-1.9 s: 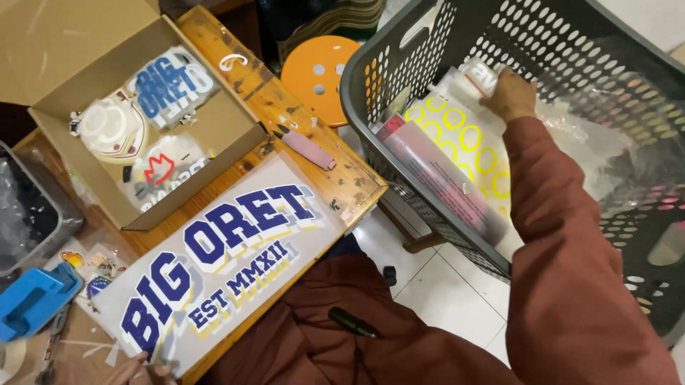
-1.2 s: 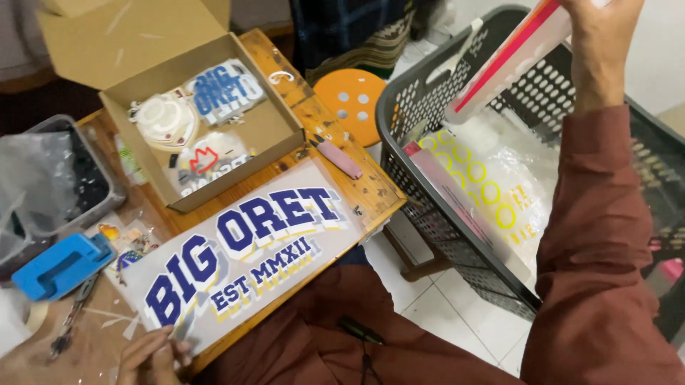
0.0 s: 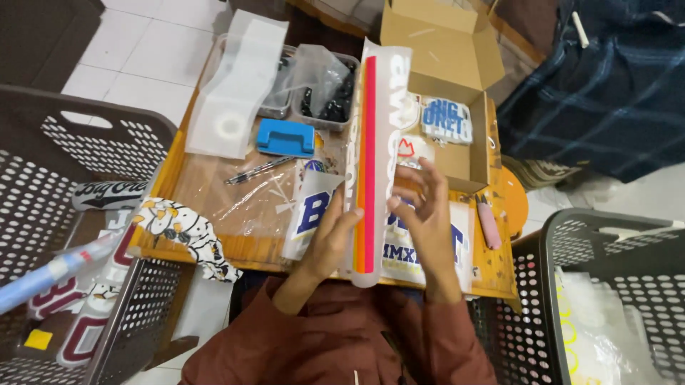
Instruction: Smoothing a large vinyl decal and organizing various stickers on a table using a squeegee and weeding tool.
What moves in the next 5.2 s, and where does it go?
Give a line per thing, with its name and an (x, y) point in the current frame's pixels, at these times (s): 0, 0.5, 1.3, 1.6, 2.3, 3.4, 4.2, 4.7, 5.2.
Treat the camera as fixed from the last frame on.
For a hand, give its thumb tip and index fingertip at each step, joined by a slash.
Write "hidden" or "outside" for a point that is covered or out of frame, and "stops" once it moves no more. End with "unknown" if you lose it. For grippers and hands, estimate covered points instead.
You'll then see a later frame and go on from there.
striped "awesome." decal sheet: (374, 160) (438, 181) (386, 208) (390, 203) (378, 229) (382, 257) (384, 222) (379, 210) (370, 217)
left hand: (364, 210)/(366, 172) (424, 280)/(416, 212) (375, 231)/(382, 201) (366, 227)/(365, 191) (336, 215)/(323, 162) (317, 227)/(335, 191) (308, 207)/(307, 165) (312, 208)/(313, 165) (310, 203)/(317, 185)
right hand: (389, 198)/(420, 159) (411, 215)/(424, 193) (419, 222)/(416, 216) (432, 219)/(432, 214) (428, 229)/(448, 197) (431, 261)/(420, 207) (512, 244)/(475, 196) (439, 226)/(454, 189) (425, 229)/(435, 198)

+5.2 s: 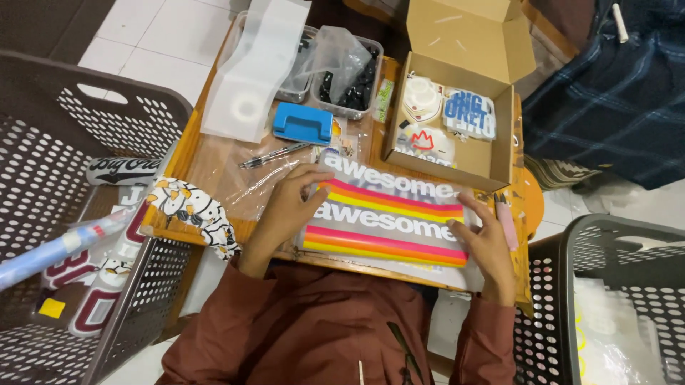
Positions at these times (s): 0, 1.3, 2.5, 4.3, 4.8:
striped "awesome." decal sheet: (387, 212) (407, 214) (408, 208) (456, 152) (603, 227)
left hand: (327, 193)/(335, 176) (348, 215)/(347, 167) (339, 195)/(337, 170) (535, 383)/(517, 355) (479, 382)/(469, 361)
right hand: (444, 227)/(456, 195) (474, 235)/(508, 203) (477, 216)/(491, 195) (530, 175)/(543, 164) unknown

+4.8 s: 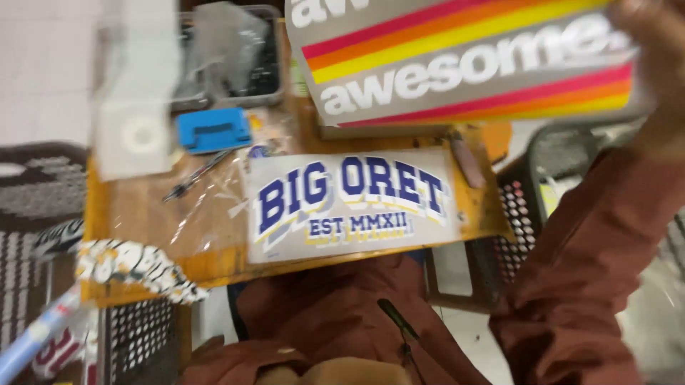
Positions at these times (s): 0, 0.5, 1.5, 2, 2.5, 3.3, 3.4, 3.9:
striped "awesome." decal sheet: (550, 136) outside (670, 225) stops
large "BIG ORET EST MMXII" decal sheets: (351, 203) (351, 203) (351, 203) (360, 196) (341, 206) (364, 176) stops
rolled pink decal sheet with black text: hidden (624, 261) (624, 261) (624, 261) (624, 261) (536, 247) (533, 250) (525, 256)
left hand: (447, 355)/(431, 338) (260, 253)/(249, 233) (264, 214)/(239, 184) (286, 192)/(250, 160) (308, 212)/(301, 189) (599, 240)/(612, 233) (585, 242)/(601, 233) (493, 254)/(495, 246)

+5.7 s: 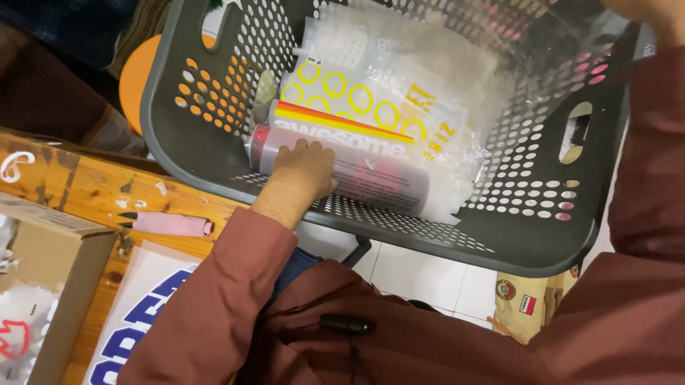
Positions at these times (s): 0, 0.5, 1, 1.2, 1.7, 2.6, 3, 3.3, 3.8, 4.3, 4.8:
large "BIG ORET EST MMXII" decal sheets: (144, 315) (144, 315) (144, 315) (144, 315) (163, 340) outside outside outside outside outside outside
rolled pink decal sheet with black text: (340, 169) (341, 212) hidden hidden hidden hidden hidden hidden hidden hidden hidden
left hand: (331, 180)/(327, 161) (297, 230)/(297, 177) outside outside outside outside outside outside outside outside outside

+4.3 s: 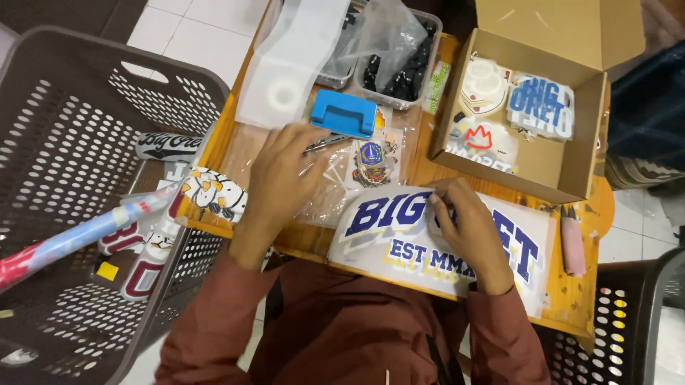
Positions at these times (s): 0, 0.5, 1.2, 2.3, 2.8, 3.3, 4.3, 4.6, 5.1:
blue hole punch: (344, 113) (350, 119) (435, 191) (434, 210) (480, 191) (478, 194) (469, 175) (462, 171) (453, 167)
left hand: (329, 153)/(327, 134) (331, 112)/(336, 93) (419, 166)/(438, 158) (372, 192)/(363, 199) (394, 189)/(398, 189) (410, 190)/(418, 190) (411, 193)/(391, 211) (406, 192)/(379, 209) (402, 193)/(403, 191)
right hand: (430, 197)/(431, 199) (425, 199)/(424, 182) (445, 205)/(455, 170) (456, 215)/(445, 190) (472, 221)/(507, 162) (475, 223)/(487, 160) (460, 204)/(472, 152) (454, 196)/(463, 151) (445, 188)/(453, 152)

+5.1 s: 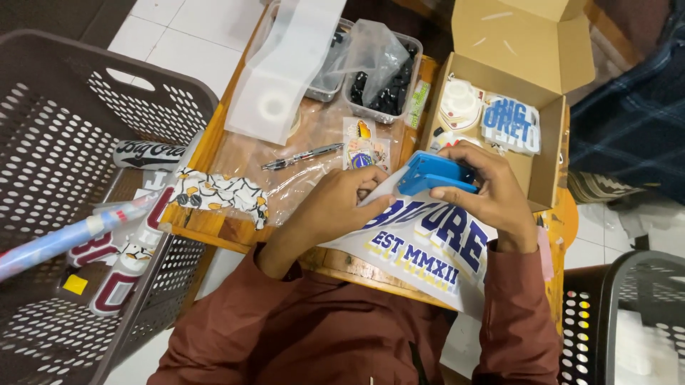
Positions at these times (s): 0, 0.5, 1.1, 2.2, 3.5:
blue hole punch: (437, 174) (455, 160) (445, 172) (437, 173) (430, 171)
left hand: (390, 197)/(391, 196) (391, 185)/(392, 188) (397, 183)/(396, 184) (393, 193)/(391, 194) (385, 187)/(382, 183)
right hand: (430, 194)/(436, 161) (451, 183)/(458, 142) (440, 202)/(448, 149) (434, 194)/(441, 158) (421, 185)/(430, 151)

